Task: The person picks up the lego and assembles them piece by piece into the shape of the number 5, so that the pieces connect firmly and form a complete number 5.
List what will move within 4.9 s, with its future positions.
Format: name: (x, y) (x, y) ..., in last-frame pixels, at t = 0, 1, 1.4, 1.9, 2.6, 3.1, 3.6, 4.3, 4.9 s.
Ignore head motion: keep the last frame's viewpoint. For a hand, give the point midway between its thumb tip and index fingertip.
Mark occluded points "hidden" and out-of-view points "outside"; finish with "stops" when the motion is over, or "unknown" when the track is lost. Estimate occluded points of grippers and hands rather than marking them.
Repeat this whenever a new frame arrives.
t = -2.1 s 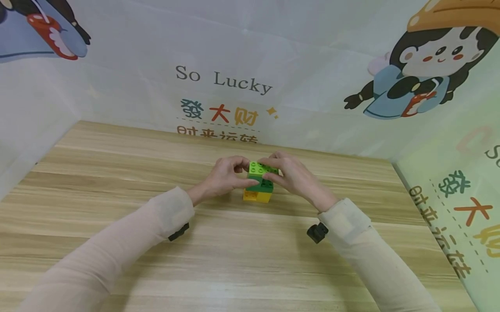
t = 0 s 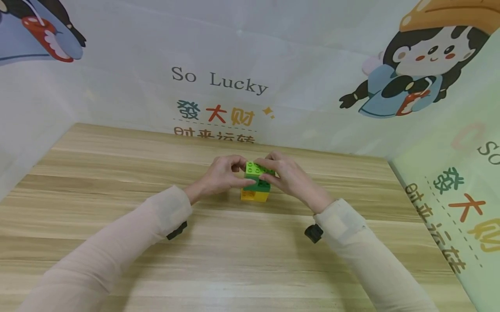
right hand: (251, 170) (251, 170) (251, 170) (252, 169) (257, 169) (268, 174) (265, 182) (261, 183) (261, 181)

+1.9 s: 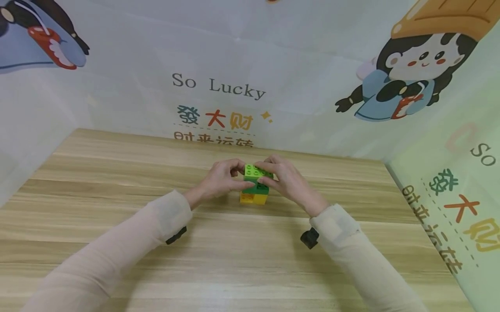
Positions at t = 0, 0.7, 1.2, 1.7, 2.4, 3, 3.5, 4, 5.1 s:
left hand: (245, 177) (246, 178) (242, 177) (237, 179) (240, 180) (241, 179) (240, 174) (241, 171) (241, 166)
right hand: (250, 172) (255, 171) (267, 176) (264, 184) (260, 186) (260, 183) (259, 180) stops

